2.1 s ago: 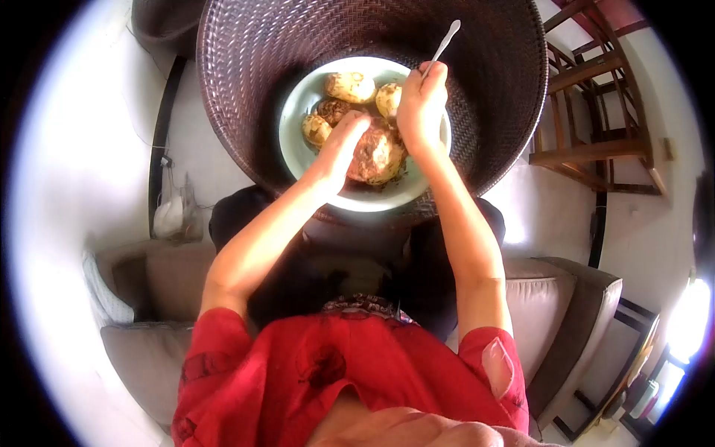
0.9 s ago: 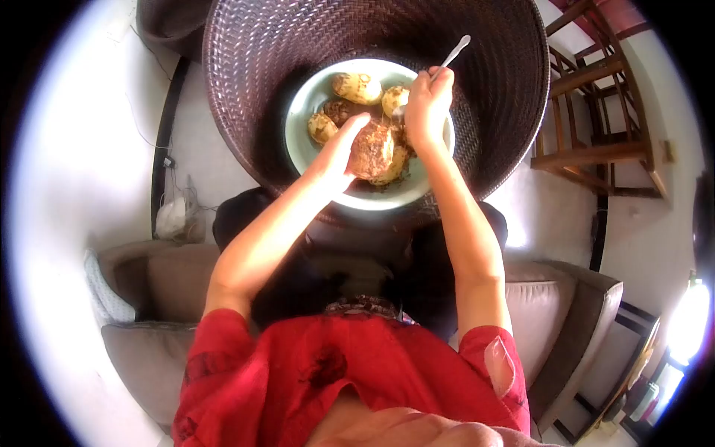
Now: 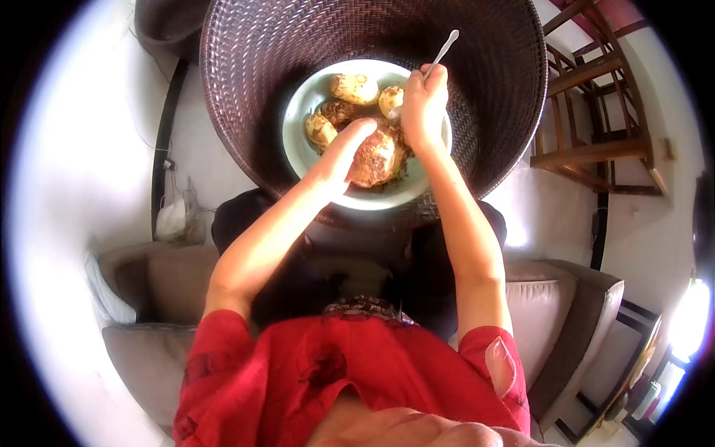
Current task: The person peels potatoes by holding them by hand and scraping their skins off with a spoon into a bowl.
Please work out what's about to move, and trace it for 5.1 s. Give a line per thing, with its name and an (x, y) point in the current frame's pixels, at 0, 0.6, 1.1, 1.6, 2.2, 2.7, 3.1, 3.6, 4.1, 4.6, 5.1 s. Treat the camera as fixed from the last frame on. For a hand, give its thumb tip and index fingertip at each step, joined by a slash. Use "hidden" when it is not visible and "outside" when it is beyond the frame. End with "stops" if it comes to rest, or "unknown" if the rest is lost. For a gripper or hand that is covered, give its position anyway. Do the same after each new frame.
metal spoon: (427, 74) (432, 74) (431, 73) (414, 73) (412, 77) (424, 75) (422, 85) (413, 98) (412, 81) (419, 77) (408, 77)
large partly peeled potato: (372, 154) (372, 155) (371, 153) (365, 145) (366, 147) (370, 151) (368, 148) (359, 141) (367, 148) stops
left hand: (368, 120)/(378, 121) (362, 117)/(377, 122) (363, 119)/(375, 122) (357, 111)/(372, 112) (360, 115)/(368, 117) (364, 118)/(373, 119) (357, 111)/(379, 119) (341, 105)/(382, 114) (352, 110)/(379, 119) (364, 114)/(383, 116) (362, 111)/(377, 113)
right hand: (421, 71)/(424, 69) (426, 70)/(432, 67) (424, 71)/(430, 70) (405, 74)/(410, 73) (403, 80)/(407, 77) (414, 73)/(418, 72) (415, 76)/(420, 78) (410, 85)/(410, 87) (402, 80)/(406, 74) (408, 80)/(412, 72) (397, 83)/(402, 76)

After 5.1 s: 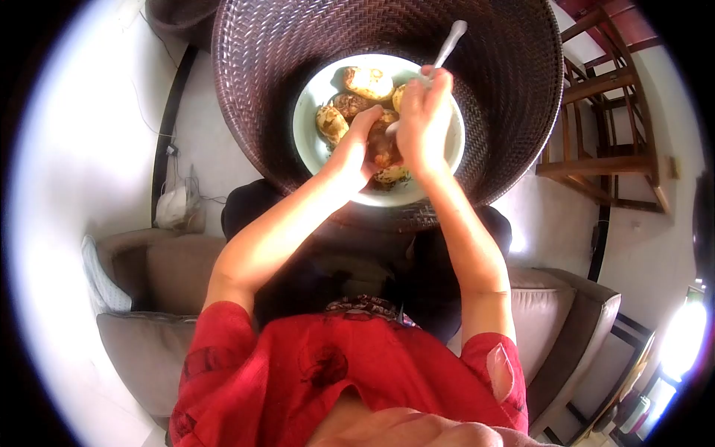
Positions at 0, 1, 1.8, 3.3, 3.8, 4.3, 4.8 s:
metal spoon: (429, 77) (436, 79) (454, 76) (433, 79) (447, 80) (447, 77) (431, 85)
right hand: (418, 82)/(422, 76) (427, 85)/(433, 77) (447, 68)/(453, 64) (426, 79)/(430, 77) (440, 76)/(443, 71) (445, 70)/(447, 68) (434, 79)/(437, 76)

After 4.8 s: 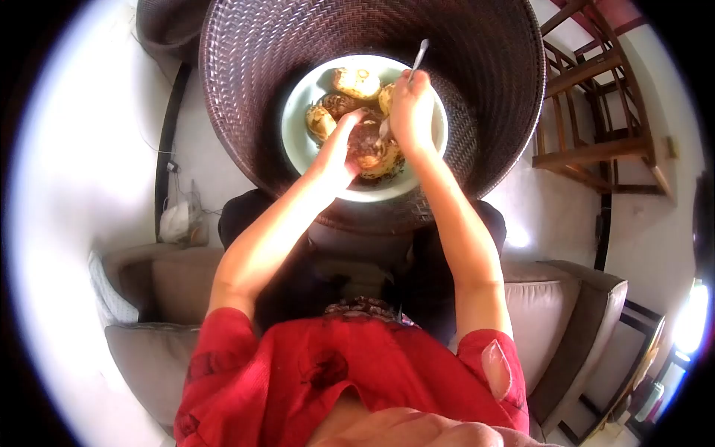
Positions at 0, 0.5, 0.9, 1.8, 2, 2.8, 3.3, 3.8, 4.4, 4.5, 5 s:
metal spoon: (407, 85) (424, 77) (417, 73) (413, 77) (414, 75) (430, 74) (398, 77) (426, 72) (425, 87) (425, 77) (431, 76)
large partly peeled potato: (365, 142) (363, 139) (362, 140) (368, 144) (364, 135) (377, 151) (370, 146) (376, 150) (369, 138) (373, 145) (370, 144)
right hand: (409, 79)/(411, 75) (419, 72)/(421, 70) (408, 73)/(410, 68) (407, 74)/(411, 71) (405, 77)/(408, 74) (426, 67)/(429, 65) (392, 82)/(396, 77) (422, 67)/(425, 62) (417, 74)/(418, 76) (415, 73)/(413, 74) (424, 68)/(423, 68)

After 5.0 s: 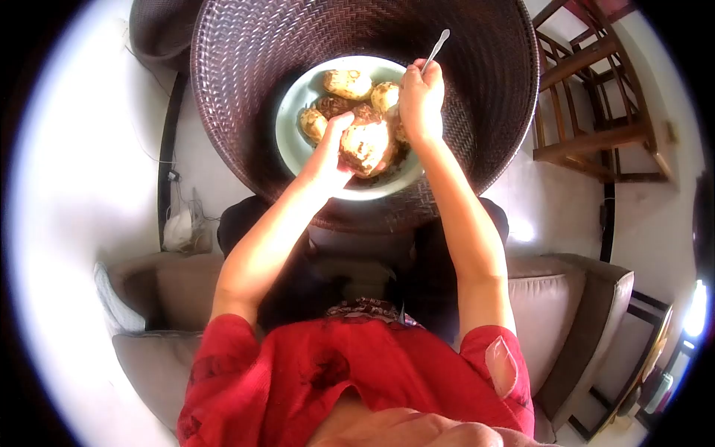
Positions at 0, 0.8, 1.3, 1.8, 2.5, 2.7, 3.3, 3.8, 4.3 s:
metal spoon: (421, 73) (409, 91) (424, 87) (434, 63) (429, 66) (425, 69) (428, 68) (417, 65) (422, 67)
large partly peeled potato: (363, 145) (355, 133) (384, 139) (378, 143) (371, 139) (366, 135) (363, 131) (369, 139) (371, 138)
left hand: (347, 109)/(371, 114) (336, 104)/(357, 108) (381, 147)/(383, 119) (391, 152)/(379, 121) (387, 147)/(372, 117) (379, 135)/(365, 111) (366, 122)/(367, 113) (378, 140)/(364, 115) (381, 144)/(372, 114)
right hand: (414, 66)/(413, 66) (405, 80)/(401, 82) (420, 74)/(426, 82) (425, 59)/(426, 59) (421, 61)/(420, 60) (414, 66)/(415, 68) (422, 60)/(421, 60) (412, 56)/(414, 57) (414, 61)/(414, 63)

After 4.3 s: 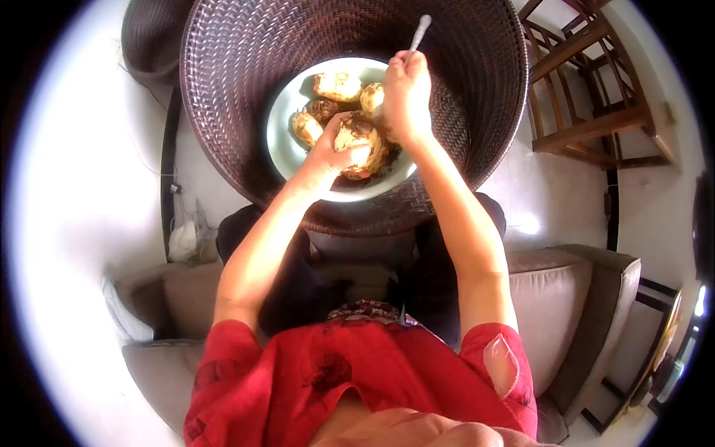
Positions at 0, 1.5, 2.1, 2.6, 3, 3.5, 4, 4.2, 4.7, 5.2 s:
metal spoon: (404, 65) (406, 68) (409, 68) (398, 68) (398, 73) (406, 59) (369, 69) (397, 61) (379, 66) (380, 93)
left hand: (367, 146)/(358, 116) (356, 137)/(354, 118) (371, 158)/(368, 118) (363, 142)/(353, 114) (378, 159)/(362, 118) (378, 162)/(359, 121) (377, 170)/(363, 132) (374, 161)/(358, 126) (382, 174)/(369, 131) (360, 149)/(329, 112)
right hand: (395, 60)/(397, 62) (399, 58)/(397, 60) (403, 60)/(405, 61) (389, 66)/(393, 66) (389, 65)/(391, 66) (394, 56)/(401, 54) (357, 78)/(363, 71) (384, 60)/(392, 57) (371, 74)/(379, 68) (370, 81)/(375, 88)

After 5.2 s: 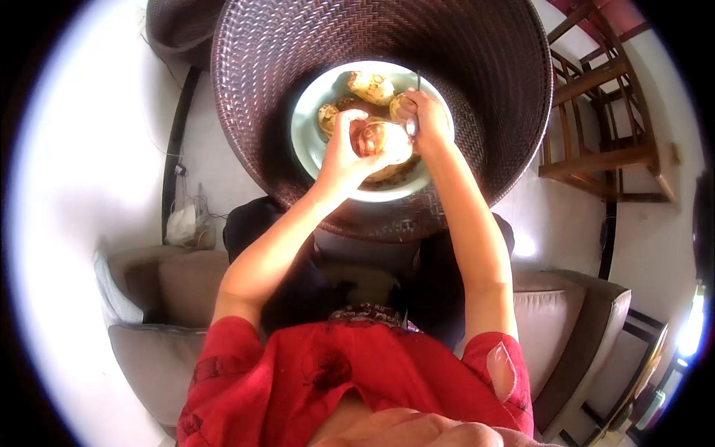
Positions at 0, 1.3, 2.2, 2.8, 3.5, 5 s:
metal spoon: (416, 104) (433, 83) (427, 88) (410, 80) (414, 97) (434, 77)
left hand: (393, 156)/(366, 115) (398, 154)/(379, 122) (401, 160)/(391, 121) (400, 167)/(385, 127) (386, 141)/(386, 128) (398, 173)/(386, 128)
right hand: (407, 90)/(412, 98) (426, 80)/(425, 80) (420, 83)/(418, 83) (402, 87)/(404, 83) (408, 85)/(410, 90) (428, 74)/(428, 73)

